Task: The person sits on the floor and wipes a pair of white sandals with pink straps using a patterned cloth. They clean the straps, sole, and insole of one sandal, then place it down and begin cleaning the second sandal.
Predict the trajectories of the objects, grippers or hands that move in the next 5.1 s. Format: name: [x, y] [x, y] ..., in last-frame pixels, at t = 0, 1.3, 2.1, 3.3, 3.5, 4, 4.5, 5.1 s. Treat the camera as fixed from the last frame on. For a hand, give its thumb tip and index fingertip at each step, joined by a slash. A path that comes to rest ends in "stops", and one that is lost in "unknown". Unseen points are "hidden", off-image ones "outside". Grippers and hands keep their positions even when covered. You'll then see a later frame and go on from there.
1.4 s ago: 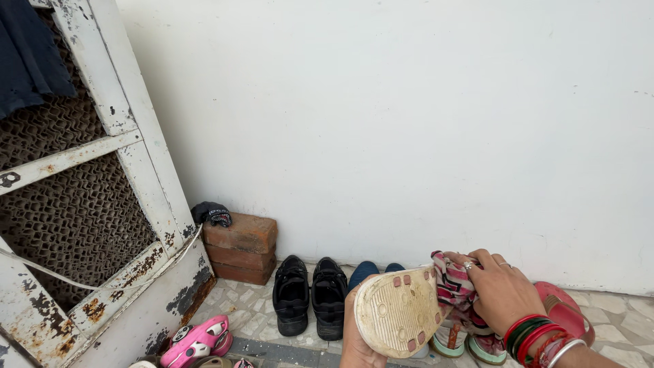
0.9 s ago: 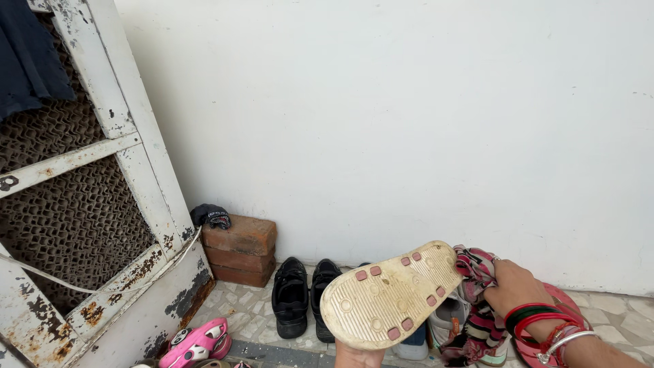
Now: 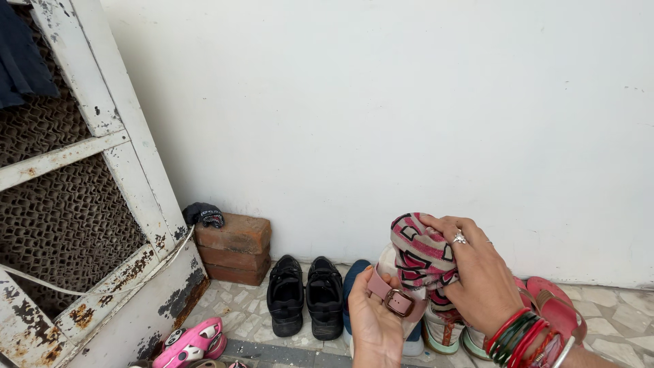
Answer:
white sandal with pink buckled straps: [395, 293] [377, 298] [397, 290] [398, 315] [399, 316] [393, 311] [388, 308] [413, 262]
pink patterned cloth: [422, 256] [435, 302] [446, 313] [454, 289] [461, 271] [435, 300] [441, 308] [423, 311]
left hand: [365, 268]/[380, 270] [386, 263]/[403, 256] [399, 301]/[385, 277] [377, 290]/[358, 304] [378, 288]/[359, 301] [373, 284]/[355, 297] [373, 280]/[356, 292] [382, 274]/[388, 273]
right hand: [451, 279]/[435, 230] [429, 307]/[432, 280] [452, 309]/[443, 292] [493, 301]/[438, 271] [492, 284]/[454, 238] [476, 307]/[426, 283] [475, 316]/[424, 296] [455, 302]/[405, 277]

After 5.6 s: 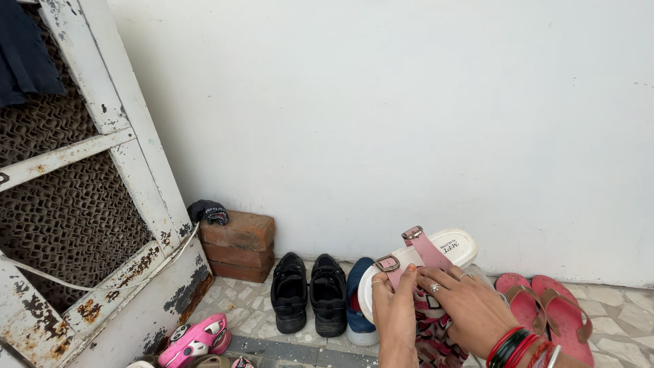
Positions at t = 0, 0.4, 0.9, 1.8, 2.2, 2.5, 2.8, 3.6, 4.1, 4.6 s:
white sandal with pink buckled straps: [417, 266] [392, 280] [410, 288] [401, 293] [400, 297] [398, 294] [395, 291] [409, 279] [382, 293] [348, 334]
pink patterned cloth: [434, 329] [443, 315] [463, 321] [453, 320] [463, 325] [437, 304] [456, 301] [451, 307] [433, 324] outside
left hand: [408, 266]/[404, 273] [368, 272]/[373, 281] [395, 279]/[394, 278] [429, 289]/[423, 289] [404, 279]/[398, 285] [407, 287]/[405, 290] [392, 266]/[392, 275] [366, 280]/[382, 273] [347, 294]/[357, 287] [357, 321]/[348, 313]
right hand: [460, 319]/[419, 276] [472, 305]/[428, 269] [472, 308]/[442, 276] [467, 305]/[426, 273] [487, 315]/[451, 285] [462, 303]/[427, 268] [477, 295]/[441, 262] [476, 293]/[447, 249] [463, 316]/[431, 276] outside/[421, 337]

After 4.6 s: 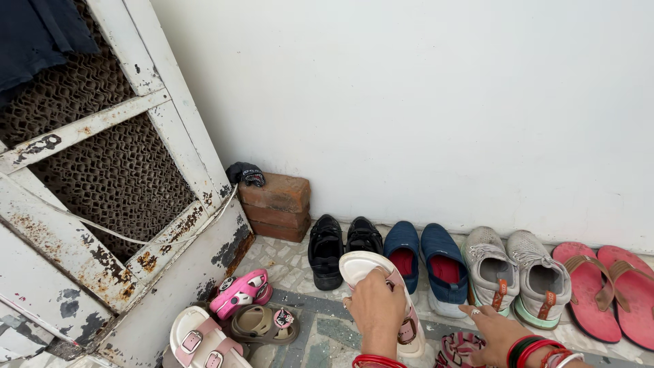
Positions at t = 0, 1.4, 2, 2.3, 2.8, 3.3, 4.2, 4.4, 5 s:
white sandal with pink buckled straps: [390, 298] [357, 323] [359, 331] [362, 332] [358, 342] stops
white sandal with pink buckled straps: [205, 347] [205, 347] [205, 347] [205, 347] [205, 347] [86, 341] [164, 304] [245, 286] [398, 272]
pink patterned cloth: [461, 351] [430, 337] stops
left hand: [397, 285]/[387, 277] [375, 330]/[356, 321] [382, 329]/[351, 324] [379, 329]/[355, 324] [279, 323]/[268, 321] [214, 345]/[186, 353] [262, 305]/[252, 310] [300, 293]/[290, 294] [403, 279]/[403, 286]
right hand: [476, 362]/[463, 304] [374, 358]/[381, 332] [375, 360]/[384, 342] [379, 351]/[387, 337] [299, 339]/[299, 315] [232, 342]/[244, 313] [278, 300]/[272, 305] [319, 300]/[309, 301] [405, 308]/[401, 293]

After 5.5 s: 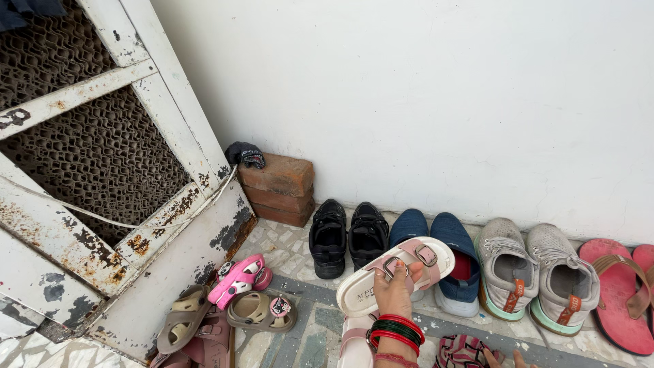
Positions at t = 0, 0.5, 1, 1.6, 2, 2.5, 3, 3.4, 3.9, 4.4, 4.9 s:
white sandal with pink buckled straps: [395, 275] [397, 260] [394, 282] [430, 264] [424, 284] [416, 283] [435, 297] [436, 295] [426, 309] [424, 298] [430, 291]
pink patterned cloth: [465, 353] [488, 286] [460, 290] [539, 216] [514, 273] [525, 297] [580, 328] [598, 321] outside [536, 310] [559, 344]
left hand: [401, 262]/[398, 255] [388, 253]/[391, 240] [434, 257]/[439, 249] [423, 258]/[442, 240] [443, 267]/[467, 247] [433, 272]/[468, 257] [461, 279]/[502, 277] [460, 277]/[495, 283] [455, 286]/[484, 299] [508, 306]/[507, 298] [484, 290]/[484, 280]
right hand: [493, 341]/[492, 327] [505, 282]/[521, 278] [464, 263]/[465, 220] [571, 181]/[591, 161] [500, 258]/[502, 219] [522, 273]/[537, 252] [565, 314]/[583, 279] [591, 318]/[610, 282] [646, 266]/outside [559, 333]/[550, 280] [561, 347]/[549, 301]

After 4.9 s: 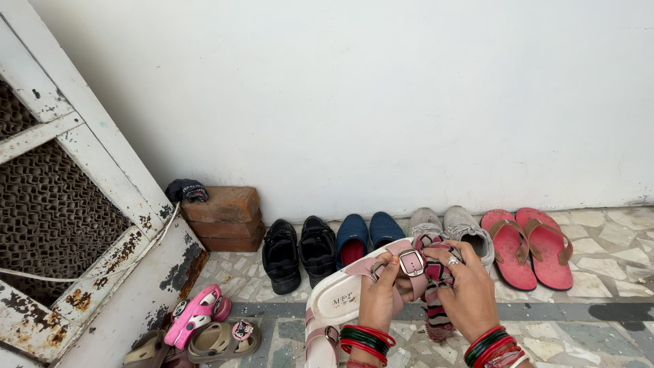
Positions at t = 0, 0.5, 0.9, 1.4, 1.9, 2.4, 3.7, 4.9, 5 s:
white sandal with pink buckled straps: [374, 279] [369, 277] [382, 274] [381, 271] [375, 270] [357, 275] [370, 278] [389, 265] [385, 268]
pink patterned cloth: [437, 281] [442, 256] [444, 272] [452, 270] [442, 266] [421, 282] [411, 280] [410, 281] [400, 286]
left hand: [393, 259]/[394, 252] [408, 276]/[408, 260] [427, 291]/[426, 268] [427, 281]/[422, 253] [352, 249]/[395, 232] [333, 254]/[373, 234] [342, 260]/[378, 241] [355, 263]/[382, 251] [348, 260]/[381, 247]
right hand: [445, 286]/[431, 254] [462, 261]/[449, 220] [459, 268]/[442, 229] [467, 270]/[458, 231] [448, 287]/[440, 246] [427, 297]/[413, 259] [432, 309]/[409, 264] [437, 302]/[415, 264] [426, 315]/[399, 267]

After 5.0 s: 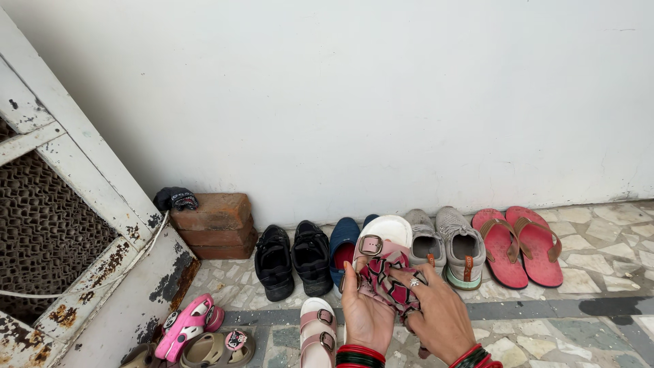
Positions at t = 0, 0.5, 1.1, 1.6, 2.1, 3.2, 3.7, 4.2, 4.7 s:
white sandal with pink buckled straps: [378, 269] [376, 270] [369, 294] [366, 288] [374, 288] [375, 285] [362, 284] [370, 283] [372, 285]
pink patterned cloth: [393, 286] [416, 293] [424, 276] [449, 291] [401, 272] [427, 301] [492, 264] [481, 255] [434, 315]
left hand: [341, 262]/[373, 248] [343, 264]/[371, 250] [363, 259]/[392, 274] [357, 253]/[383, 258] [359, 260]/[389, 248] [350, 263]/[380, 255] [332, 264]/[366, 254] [335, 261]/[376, 256] [353, 258]/[392, 271]
right hand: [420, 315]/[392, 267] [436, 304]/[413, 275] [438, 302]/[398, 253] [458, 290]/[436, 264] [416, 292]/[399, 250] [445, 289]/[435, 260] [493, 253]/[507, 230] [489, 266]/[482, 224] [437, 302]/[414, 276]

